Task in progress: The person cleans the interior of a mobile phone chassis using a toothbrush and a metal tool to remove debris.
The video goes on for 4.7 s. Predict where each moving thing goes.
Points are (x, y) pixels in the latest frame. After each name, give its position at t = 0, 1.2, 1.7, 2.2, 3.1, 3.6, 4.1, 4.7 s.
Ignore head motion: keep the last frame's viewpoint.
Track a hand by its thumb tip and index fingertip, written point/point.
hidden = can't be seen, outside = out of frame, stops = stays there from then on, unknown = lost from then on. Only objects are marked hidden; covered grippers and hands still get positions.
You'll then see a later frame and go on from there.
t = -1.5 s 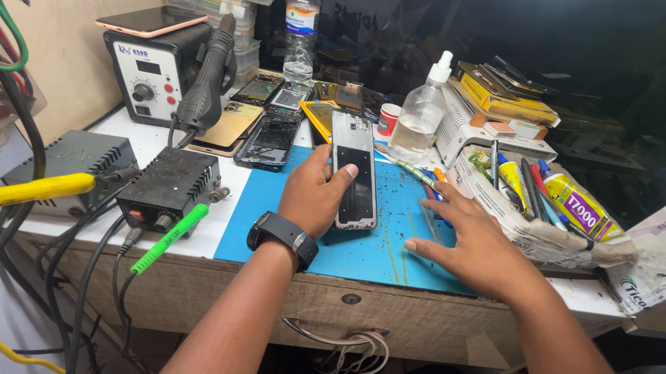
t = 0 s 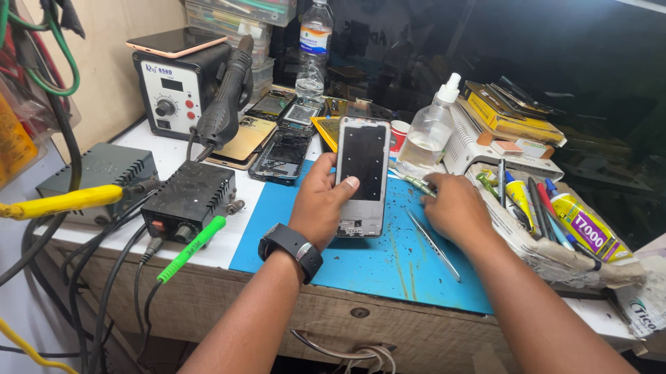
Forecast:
silver and black phone chassis: (362, 177) (375, 186) (369, 182) stops
green and white toothbrush: (421, 186) (388, 163) (402, 186) (362, 193) (369, 186) (408, 175) (362, 193) (363, 189)
left hand: (356, 180)/(357, 160) (366, 195)/(360, 146) (362, 190)/(348, 149) (362, 192)/(353, 151) (366, 191)/(354, 149) (365, 194)/(353, 151) (362, 187)/(349, 143) (363, 188)/(349, 144)
right hand: (426, 199)/(430, 179) (390, 181)/(399, 188) (410, 209)/(420, 179) (386, 215)/(387, 180) (384, 207)/(385, 175) (392, 203)/(393, 173) (387, 216)/(385, 183) (396, 216)/(392, 188)

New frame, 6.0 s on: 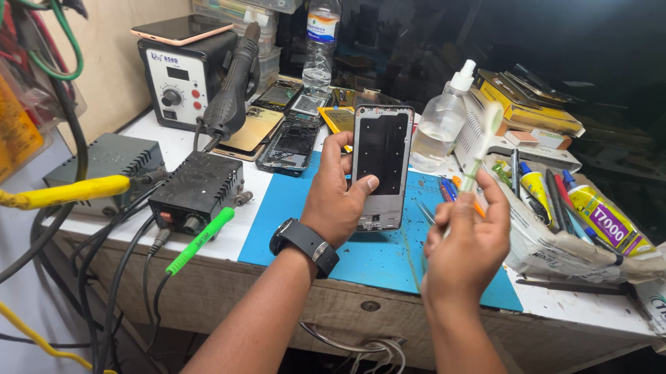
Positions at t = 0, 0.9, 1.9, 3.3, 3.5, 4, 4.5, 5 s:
silver and black phone chassis: (380, 168) (378, 152) (379, 165) (380, 138) (380, 148) (390, 159) (410, 195) (405, 195)
green and white toothbrush: (471, 171) (430, 160) (381, 175) (437, 169) (430, 169) (434, 167) (430, 166) (424, 161)
left hand: (372, 180)/(357, 140) (378, 147)/(372, 119) (371, 161)/(376, 130) (358, 143)/(354, 120) (366, 166)/(359, 122) (372, 168)/(386, 139) (379, 181)/(394, 144) (395, 191)/(405, 153)
right hand: (452, 190)/(464, 167) (428, 180)/(412, 181) (393, 191)/(392, 189) (432, 184)/(430, 189) (432, 185)/(430, 189) (434, 185)/(434, 187) (432, 186)/(434, 185) (426, 182)/(431, 183)

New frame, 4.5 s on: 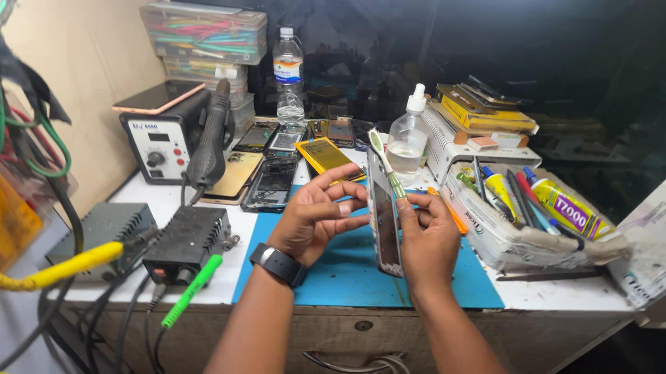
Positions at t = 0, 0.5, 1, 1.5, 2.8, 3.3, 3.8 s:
silver and black phone chassis: (383, 213) (376, 215) (357, 204) (358, 200) (353, 194) (350, 196) (352, 188)
green and white toothbrush: (395, 184) (389, 180) (374, 192) (354, 199) (372, 191) stops
left hand: (347, 207)/(358, 170) (365, 214)/(371, 176) (348, 202)/(350, 168) (348, 196)/(346, 164) (344, 196)/(341, 160) (341, 194)/(340, 158) (349, 188)/(331, 164)
right hand: (401, 202)/(403, 200) (394, 200)/(399, 199) (381, 207)/(385, 204) (371, 213)/(373, 199) (380, 207)/(383, 196) (388, 203)/(391, 194) (380, 207)/(384, 196)

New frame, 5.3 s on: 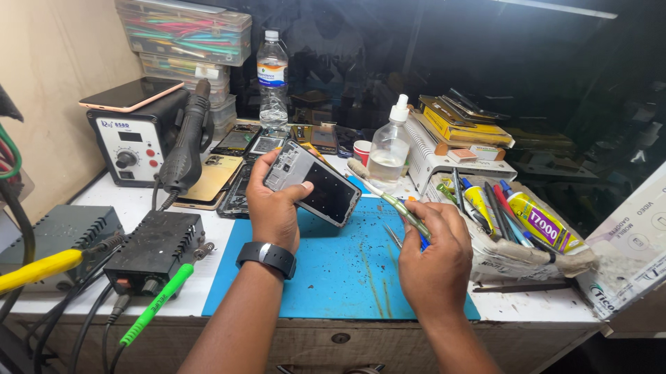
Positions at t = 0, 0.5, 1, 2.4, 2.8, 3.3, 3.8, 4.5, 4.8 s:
silver and black phone chassis: (313, 184) (315, 184) (315, 186) (367, 195) (354, 189) (355, 182) stops
green and white toothbrush: (401, 208) (419, 215) (410, 213) (435, 177) (396, 190) (360, 213) (400, 200) (372, 199) (332, 217)
left hand: (310, 186)/(286, 148) (311, 187)/(287, 149) (310, 188)/(290, 152) (342, 212)/(348, 184) (332, 199)/(339, 164) (315, 195)/(331, 155) (309, 197)/(327, 156) stops
right hand: (411, 228)/(412, 206) (415, 230)/(408, 215) (405, 229)/(399, 212) (406, 189)/(416, 178) (394, 213)/(408, 191) (372, 236)/(374, 214) (397, 221)/(402, 203) (378, 226)/(380, 209) (350, 240)/(349, 224)

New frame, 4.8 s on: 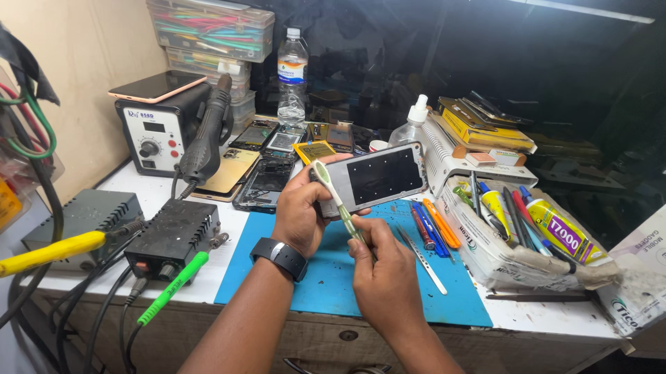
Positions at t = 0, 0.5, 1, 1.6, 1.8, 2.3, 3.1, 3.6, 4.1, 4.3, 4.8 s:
silver and black phone chassis: (370, 180) (362, 181) (345, 159) (358, 172) (357, 174) (347, 166) (354, 169) (362, 179) (355, 167) (356, 169) (358, 175)
green and white toothbrush: (346, 216) (420, 189) (411, 214) (351, 215) (420, 186) (400, 189) (417, 187) (418, 189) (349, 231) (385, 217) (354, 222)
left hand: (326, 196)/(347, 157) (322, 193)/(342, 156) (304, 181)/(313, 142) (315, 189)/(333, 148) (317, 189)/(334, 151) (310, 183)/(323, 145) (318, 191)/(332, 148) (327, 206)/(345, 155) (283, 155)/(331, 148) (292, 154)/(333, 143) (304, 158)/(340, 148)
right hand: (362, 240)/(361, 223) (422, 213)/(424, 198) (422, 236)/(425, 219) (368, 237)/(360, 214) (416, 208)/(417, 188) (404, 217)/(400, 194) (419, 209)/(417, 185) (415, 209)/(414, 186) (360, 252)/(349, 232) (398, 239)/(387, 216) (382, 234)/(371, 213)

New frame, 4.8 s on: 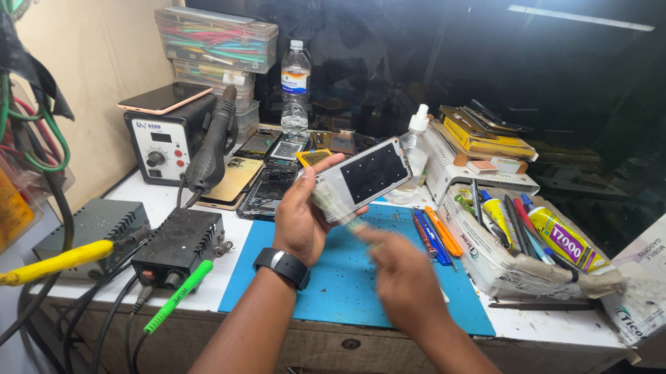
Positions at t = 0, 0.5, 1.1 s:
silver and black phone chassis: (360, 180) (358, 175) (343, 172)
green and white toothbrush: (357, 226) (359, 234) (436, 252)
left hand: (306, 164)/(342, 153) (295, 163)/(335, 151) (287, 164)/(319, 151)
right hand: (385, 239)/(373, 218) (376, 253)/(363, 233) (451, 263)/(435, 237)

